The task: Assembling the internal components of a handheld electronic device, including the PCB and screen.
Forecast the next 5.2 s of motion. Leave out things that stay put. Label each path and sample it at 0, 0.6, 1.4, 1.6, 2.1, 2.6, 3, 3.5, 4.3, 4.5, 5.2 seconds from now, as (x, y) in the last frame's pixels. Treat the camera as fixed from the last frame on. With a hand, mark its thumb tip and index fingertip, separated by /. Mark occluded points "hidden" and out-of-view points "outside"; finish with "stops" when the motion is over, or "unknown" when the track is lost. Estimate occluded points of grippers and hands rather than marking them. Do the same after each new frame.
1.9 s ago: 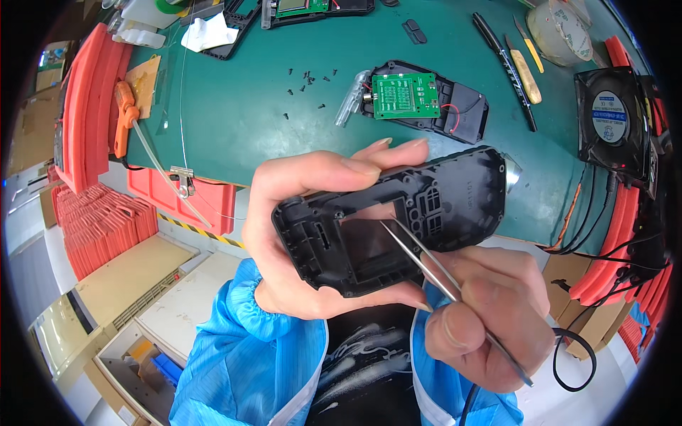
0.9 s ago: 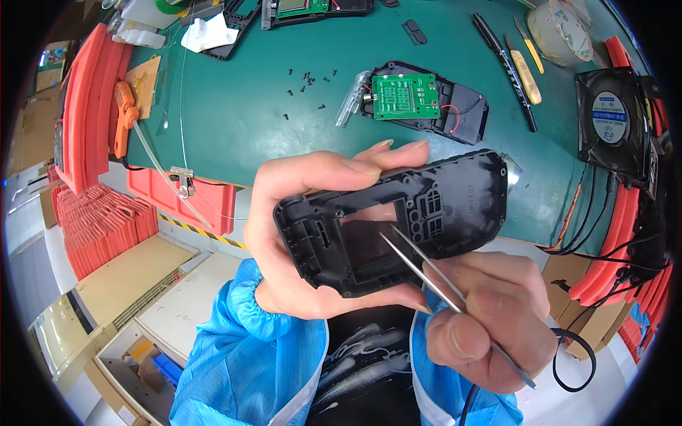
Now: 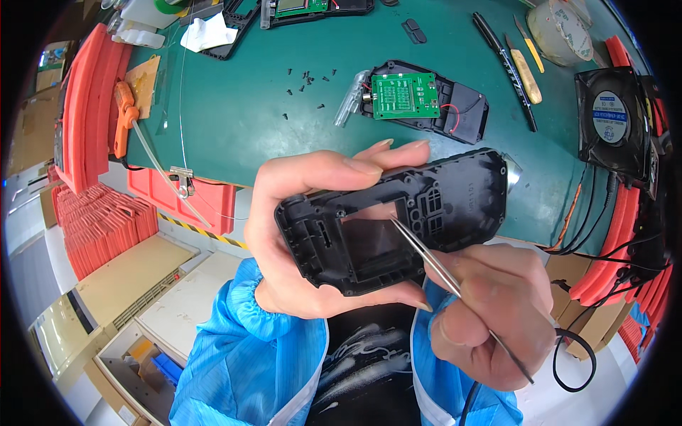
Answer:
metal tweezers: (462, 298) (461, 296) (464, 294) (465, 299) (465, 298) (465, 298) (461, 295) (465, 296) (465, 297) (473, 295) (474, 285)
right hand: (413, 335)/(451, 270) (414, 336)/(456, 272) (425, 337)/(459, 270) (418, 342)/(460, 274) (416, 329)/(454, 268) (414, 329)/(460, 272) (424, 337)/(458, 272) (416, 322)/(452, 266) (428, 343)/(470, 269) (471, 364)/(476, 285) (480, 314)/(470, 268)

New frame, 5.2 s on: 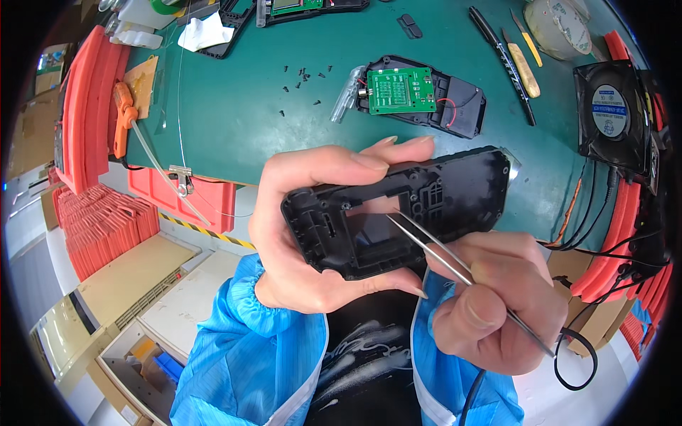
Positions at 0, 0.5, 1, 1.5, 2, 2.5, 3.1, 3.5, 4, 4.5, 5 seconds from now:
right hand: (477, 311)/(468, 263) (471, 311)/(470, 262) (468, 313)/(468, 259) (468, 317)/(474, 257) (459, 317)/(465, 263) (457, 319)/(471, 266) (450, 323)/(470, 263) (457, 327)/(467, 263) (450, 320)/(468, 261) (444, 314)/(462, 259) (452, 341)/(467, 273)

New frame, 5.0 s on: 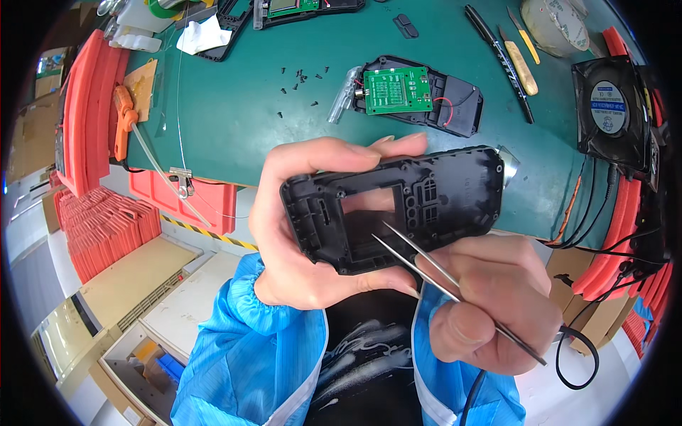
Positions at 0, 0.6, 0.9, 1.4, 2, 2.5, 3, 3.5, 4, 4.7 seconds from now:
black plastic front casing with screen window: (394, 209) (391, 273) (384, 218) (378, 191) stops
metal tweezers: (460, 294) (572, 326) (454, 314) (408, 300) (396, 287) (400, 287) (397, 287) (398, 288) (400, 283) (402, 290)
left hand: (408, 316)/(349, 160) (400, 370)/(342, 202) (411, 308)/(346, 162) (421, 271)/(309, 166) (414, 257)/(295, 149) (409, 247)/(289, 152) (409, 252)/(290, 157) (407, 243)/(295, 156) (410, 247)/(293, 152) (415, 267)/(293, 148)
right hand: (445, 342)/(462, 274) (567, 388)/(582, 327) (430, 374)/(485, 318) (396, 302)/(428, 297) (392, 285)/(416, 270) (391, 281)/(416, 267) (383, 281)/(413, 267) (388, 284)/(413, 268) (391, 277)/(418, 263) (396, 289)/(428, 269)

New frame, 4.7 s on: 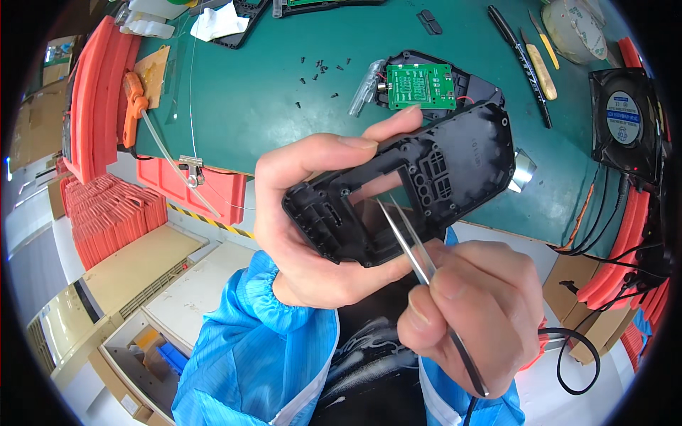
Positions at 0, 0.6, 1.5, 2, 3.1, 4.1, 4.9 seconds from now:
black plastic front casing with screen window: (402, 185) (425, 183) (432, 174) hidden (424, 170) (420, 176) (448, 207)
metal tweezers: (434, 290) (569, 204) hidden hidden (550, 143) stops
white cleaning cloth: hidden outside outside outside (504, 194) (425, 210) (582, 161)
left hand: (437, 266)/(317, 134) (416, 223)/(406, 150) (411, 213)/(406, 134) unknown
right hand: (419, 288)/(458, 269) (565, 212)/(570, 203) outside outside (506, 197)/(514, 186) (433, 230)/(435, 204) (587, 192)/(591, 155)

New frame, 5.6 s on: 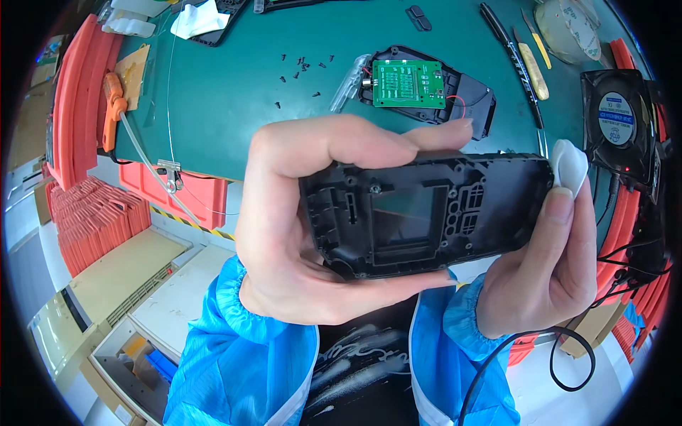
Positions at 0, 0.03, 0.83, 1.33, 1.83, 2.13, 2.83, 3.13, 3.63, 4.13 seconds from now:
black plastic front casing with screen window: (428, 213) (429, 212) (430, 222) (430, 229) (433, 213) (465, 212) (449, 210) (438, 208) (449, 205) (443, 207)
white cleaning cloth: (569, 167) (569, 167) (569, 170) (567, 173) (500, 283) (455, 253) (458, 265) (456, 253) (430, 291) (440, 231)
left hand: (443, 279)/(380, 135) (443, 280)/(378, 137) (442, 288)/(388, 153) (441, 295)/(390, 158) (442, 272)/(423, 177) (444, 268)/(470, 196) (442, 263)/(450, 192) (446, 270)/(417, 181) (445, 261)/(441, 194) (438, 267)/(431, 190)
right hand: (562, 195)/(574, 159) (561, 196)/(574, 160) (564, 198)/(575, 160) (562, 200)/(574, 162) (506, 292)/(519, 262) (466, 263)/(464, 248) (477, 277)/(470, 256) (477, 267)/(472, 247) (442, 296)/(445, 281) (462, 258)/(450, 235)

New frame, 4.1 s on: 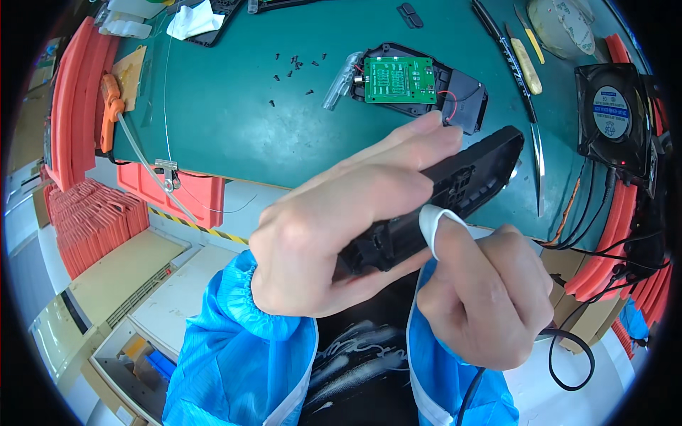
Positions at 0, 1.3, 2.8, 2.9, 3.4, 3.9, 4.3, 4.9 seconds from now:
black plastic front casing with screen window: (437, 198) (434, 197) (437, 230) (435, 229) (428, 221) (336, 174) (325, 184) (316, 183)
white cleaning cloth: (435, 224) (427, 266) (574, 176) (573, 175) (565, 168) (526, 48) outside hidden
left hand: (433, 260)/(423, 178) (437, 252)/(424, 176) (442, 305)/(398, 151) (442, 307)/(399, 149) (436, 303)/(390, 139) (358, 233)/(289, 130) (353, 247)/(282, 145) (347, 240)/(268, 139)
right hand: (457, 251)/(445, 226) (451, 277)/(441, 255) (568, 197)/(583, 166) (566, 199)/(579, 165) (567, 196)/(575, 156) (538, 76)/(559, 73) outside unknown

